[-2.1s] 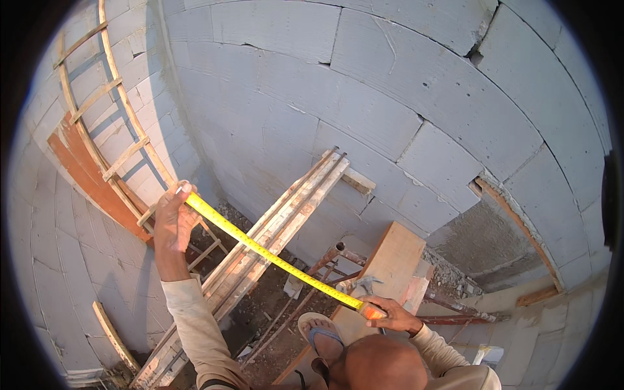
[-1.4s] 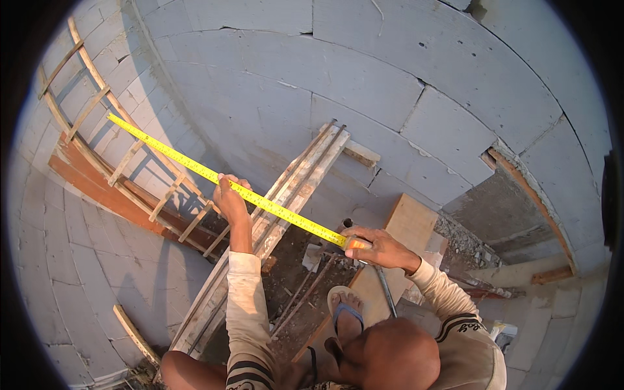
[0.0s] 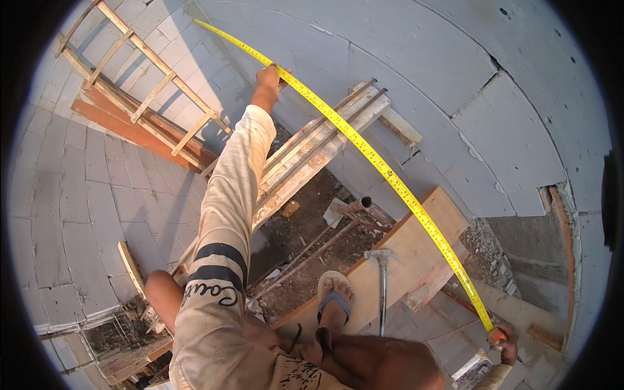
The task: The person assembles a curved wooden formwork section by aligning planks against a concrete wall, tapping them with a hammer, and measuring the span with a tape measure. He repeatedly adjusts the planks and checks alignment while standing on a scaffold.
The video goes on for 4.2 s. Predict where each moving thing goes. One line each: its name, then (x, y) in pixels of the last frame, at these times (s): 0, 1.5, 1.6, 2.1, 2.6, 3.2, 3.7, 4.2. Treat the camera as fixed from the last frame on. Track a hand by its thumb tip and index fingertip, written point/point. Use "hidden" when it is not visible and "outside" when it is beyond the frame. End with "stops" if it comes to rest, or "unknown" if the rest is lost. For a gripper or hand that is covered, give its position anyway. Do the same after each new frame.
orange tape measure with yellow blade: (497, 337) (515, 251) (515, 251) (497, 222) (464, 186) (453, 176) (451, 173) (450, 170)
left hand: (272, 64)/(280, 64) (332, 70)/(325, 68) (332, 70)/(325, 67) (339, 73)/(333, 67) (350, 80)/(346, 74) (335, 74)/(329, 68) (335, 73)/(329, 65) (334, 69)/(332, 69)
right hand: (498, 345)/(494, 330) (510, 264)/(517, 245) (510, 264)/(518, 246) (494, 237)/(498, 216) (460, 191)/(461, 167) (448, 173)/(446, 160) (446, 170)/(444, 159) (443, 169)/(443, 158)

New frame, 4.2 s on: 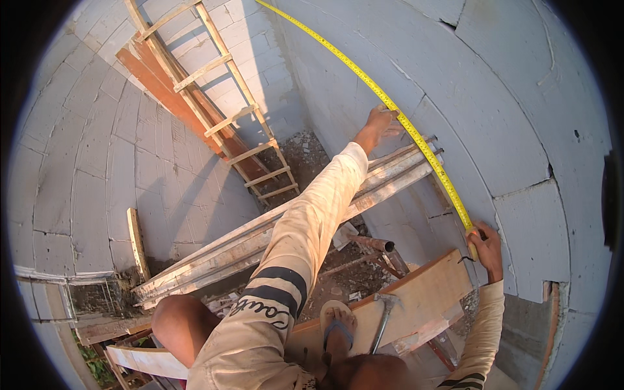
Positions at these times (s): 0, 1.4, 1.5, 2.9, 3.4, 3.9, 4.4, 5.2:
left hand: (399, 111)/(394, 109) (389, 195)/(392, 155) (389, 195)/(393, 153) (393, 197)/(401, 156) stops

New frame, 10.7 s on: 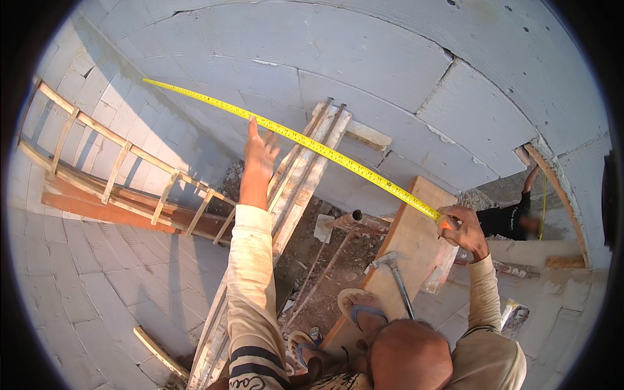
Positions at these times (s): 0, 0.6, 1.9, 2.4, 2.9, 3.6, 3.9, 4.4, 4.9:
orange tape measure with yellow blade: (447, 225) (414, 268) (428, 237) (426, 241) stops
left hand: (252, 119)/(254, 126) (318, 165)/(315, 139) (255, 386)/(252, 381) outside outside outside outside outside outside
right hand: (441, 235)/(441, 213) (405, 276)/(408, 235) (419, 241)/(432, 219) (377, 213)/(383, 189) (368, 241)/(370, 221) (349, 266)/(348, 245) (344, 275)/(343, 256) (350, 276)/(348, 260) (355, 279)/(354, 266)

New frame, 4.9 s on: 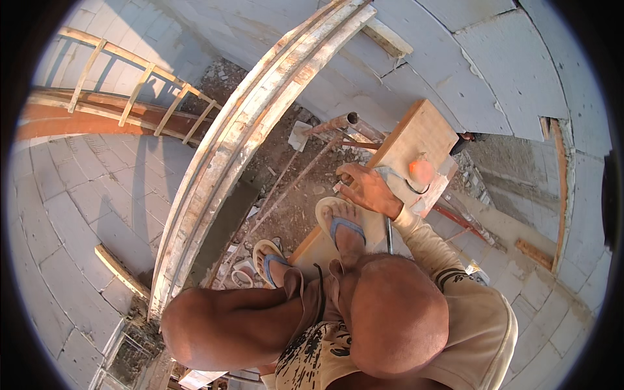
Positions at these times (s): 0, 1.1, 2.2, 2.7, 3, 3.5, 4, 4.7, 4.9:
left hand: (264, 327)/(267, 326) (263, 314)/(267, 315) (337, 270)/(322, 284) (301, 337)/(301, 327) (296, 335)/(293, 328) (294, 337)/(296, 341) (304, 345)/(308, 346) (317, 348)/(314, 341) (313, 339)/(309, 344)
right hand: (340, 188)/(341, 172) (377, 151)/(378, 144) (329, 177)/(332, 171) (333, 174)/(331, 168) (329, 167)/(328, 163) (327, 173)/(326, 167) (329, 177)/(329, 168) stops

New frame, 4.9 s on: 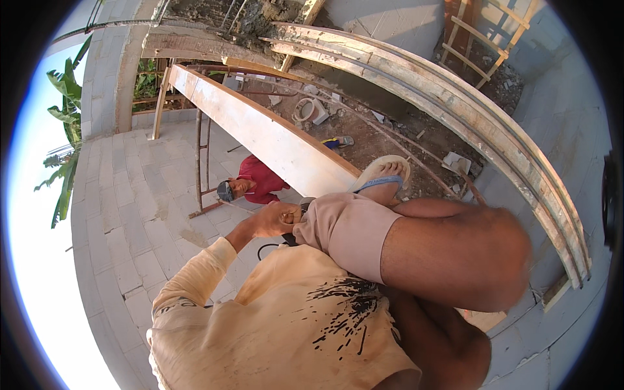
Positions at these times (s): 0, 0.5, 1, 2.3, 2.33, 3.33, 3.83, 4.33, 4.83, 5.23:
left hand: (298, 228)/(289, 223) (317, 233)/(309, 223) (433, 253)/(429, 213) (424, 237)/(414, 208) (424, 237)/(413, 209) (408, 231)/(394, 210) (377, 219)/(361, 205) (310, 218)/(299, 214) (374, 197)/(359, 189) unknown
right hand: (468, 236)/(473, 232) (465, 231)/(471, 226) (463, 230)/(468, 225) (458, 230)/(464, 225) stops

